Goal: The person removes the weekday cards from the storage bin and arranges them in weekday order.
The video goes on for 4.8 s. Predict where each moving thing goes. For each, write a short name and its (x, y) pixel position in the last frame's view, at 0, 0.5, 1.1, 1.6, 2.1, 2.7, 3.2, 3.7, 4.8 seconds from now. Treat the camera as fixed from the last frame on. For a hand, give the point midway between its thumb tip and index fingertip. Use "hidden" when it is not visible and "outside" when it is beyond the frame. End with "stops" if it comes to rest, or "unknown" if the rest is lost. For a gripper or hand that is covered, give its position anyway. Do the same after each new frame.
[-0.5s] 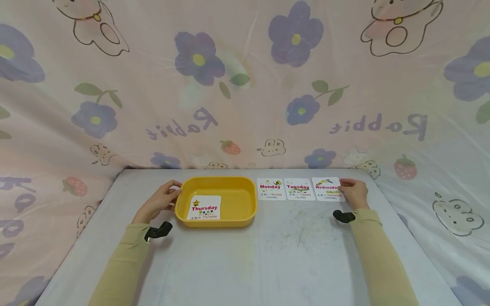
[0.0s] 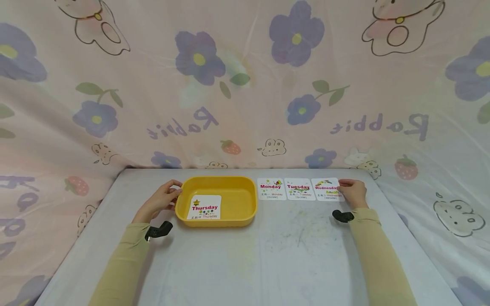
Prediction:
right hand: (343, 185) (345, 184) (321, 170) (282, 169) (242, 177) (227, 187) (221, 193) (218, 195) (224, 193)

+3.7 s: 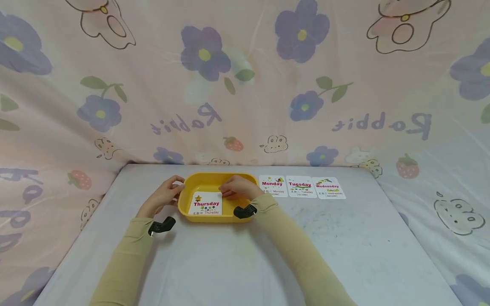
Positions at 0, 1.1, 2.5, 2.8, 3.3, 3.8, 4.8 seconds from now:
Thursday card: (206, 204) (211, 200) (226, 187) (241, 182) (265, 186) (282, 197) (278, 212)
right hand: (221, 192) (227, 189) (239, 176) (252, 170) (278, 176) (295, 187) (293, 201)

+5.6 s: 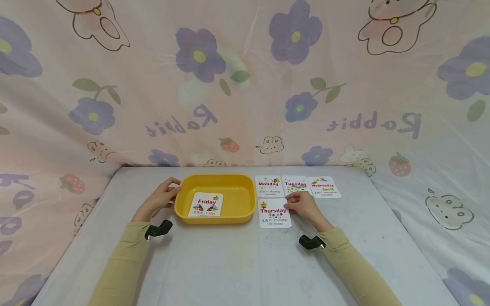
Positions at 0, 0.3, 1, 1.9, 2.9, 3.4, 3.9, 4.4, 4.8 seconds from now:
right hand: (288, 204) (288, 204) (287, 204) (274, 185) (232, 184) (226, 189) (222, 192) (219, 195) (217, 196)

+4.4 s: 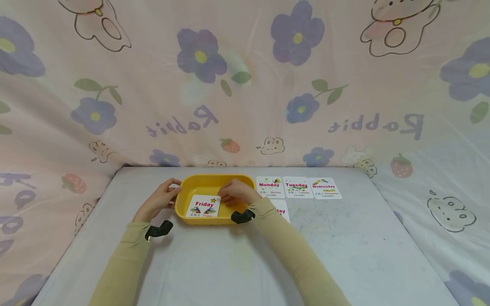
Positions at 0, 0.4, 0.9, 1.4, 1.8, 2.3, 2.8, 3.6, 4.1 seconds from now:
Friday card: (204, 207) (204, 204) (204, 203) (205, 202) (213, 199) (219, 196) (221, 192) (236, 183) (259, 185)
right hand: (219, 195) (217, 197) (217, 197) (218, 197) (226, 193) (231, 188) (233, 182) (248, 173) (270, 174)

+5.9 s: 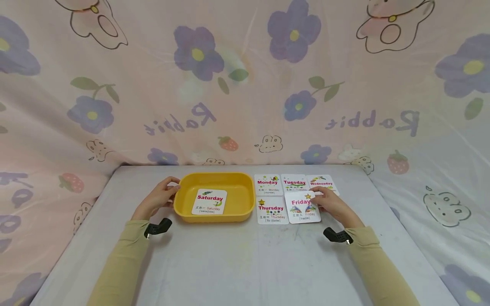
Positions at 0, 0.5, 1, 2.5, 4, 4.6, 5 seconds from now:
right hand: (313, 196) (315, 200) (316, 202) (310, 189) (236, 173) (227, 183) (226, 185)

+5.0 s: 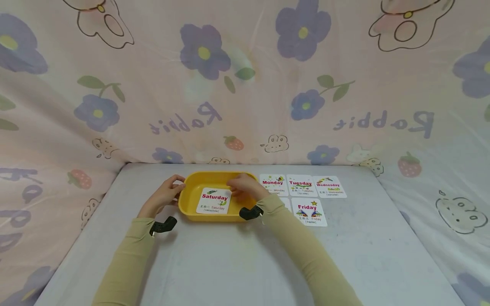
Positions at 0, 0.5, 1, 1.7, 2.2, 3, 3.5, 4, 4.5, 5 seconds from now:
Saturday card: (214, 201) (209, 202) (210, 201) (212, 196) (219, 190) (224, 185) (245, 172) (277, 178) (305, 186) (321, 201)
right hand: (231, 186) (227, 188) (224, 194) (227, 191) (234, 184) (239, 179) (260, 164) (291, 168) (319, 176) (333, 191)

